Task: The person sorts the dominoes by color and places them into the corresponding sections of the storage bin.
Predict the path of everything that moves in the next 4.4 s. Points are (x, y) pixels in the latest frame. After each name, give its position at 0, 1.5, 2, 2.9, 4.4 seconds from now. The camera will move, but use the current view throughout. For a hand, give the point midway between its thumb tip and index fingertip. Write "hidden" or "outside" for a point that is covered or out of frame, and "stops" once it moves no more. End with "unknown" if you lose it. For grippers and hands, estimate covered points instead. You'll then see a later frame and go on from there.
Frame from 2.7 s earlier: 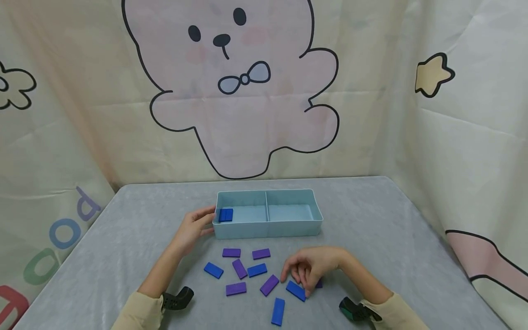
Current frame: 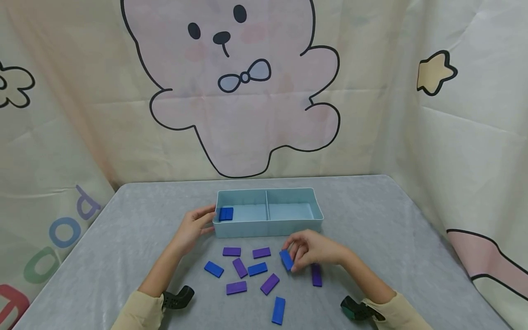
blue domino: (286, 260) (287, 241) (286, 238) (270, 222) (251, 204)
right hand: (292, 262) (292, 244) (290, 240) (275, 224) (254, 205)

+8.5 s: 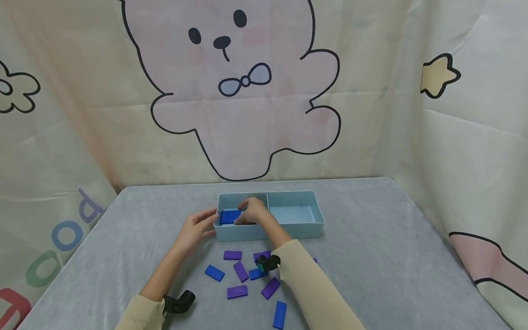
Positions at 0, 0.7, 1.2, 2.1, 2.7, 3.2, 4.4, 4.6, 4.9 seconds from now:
right hand: (239, 217) (239, 213) (239, 211) (254, 210) (273, 228) (281, 255) (284, 314) stops

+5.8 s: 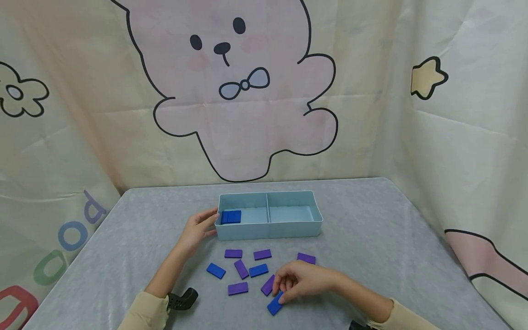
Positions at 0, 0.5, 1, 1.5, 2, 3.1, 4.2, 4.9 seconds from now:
blue domino: (276, 303) (277, 294) (275, 280) (272, 268) (269, 263) (264, 246) (261, 224) (258, 214)
right hand: (281, 302) (283, 294) (275, 280) (274, 269) (272, 265) (268, 248) (264, 225) (259, 215)

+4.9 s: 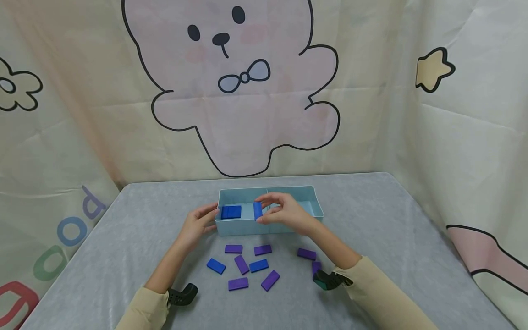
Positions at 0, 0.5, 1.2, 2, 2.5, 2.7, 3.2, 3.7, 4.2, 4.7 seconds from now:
blue domino: (258, 211) (255, 202) (250, 197) (247, 198) (243, 201) (243, 202) (243, 208) stops
right hand: (259, 212) (256, 202) (254, 194) (251, 196) (247, 200) (247, 201) (248, 206) (248, 208) (251, 203) (253, 201)

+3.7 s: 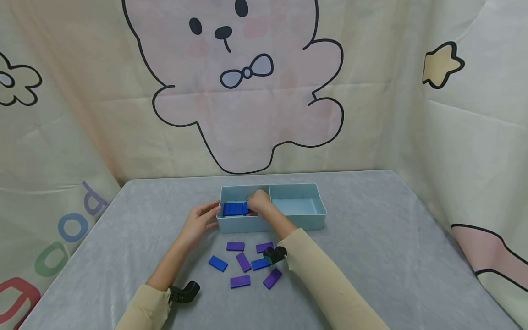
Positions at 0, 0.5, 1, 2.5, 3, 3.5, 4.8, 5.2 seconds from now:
right hand: (250, 206) (253, 201) (255, 199) (252, 200) (251, 200) (250, 197) (254, 213) (254, 235)

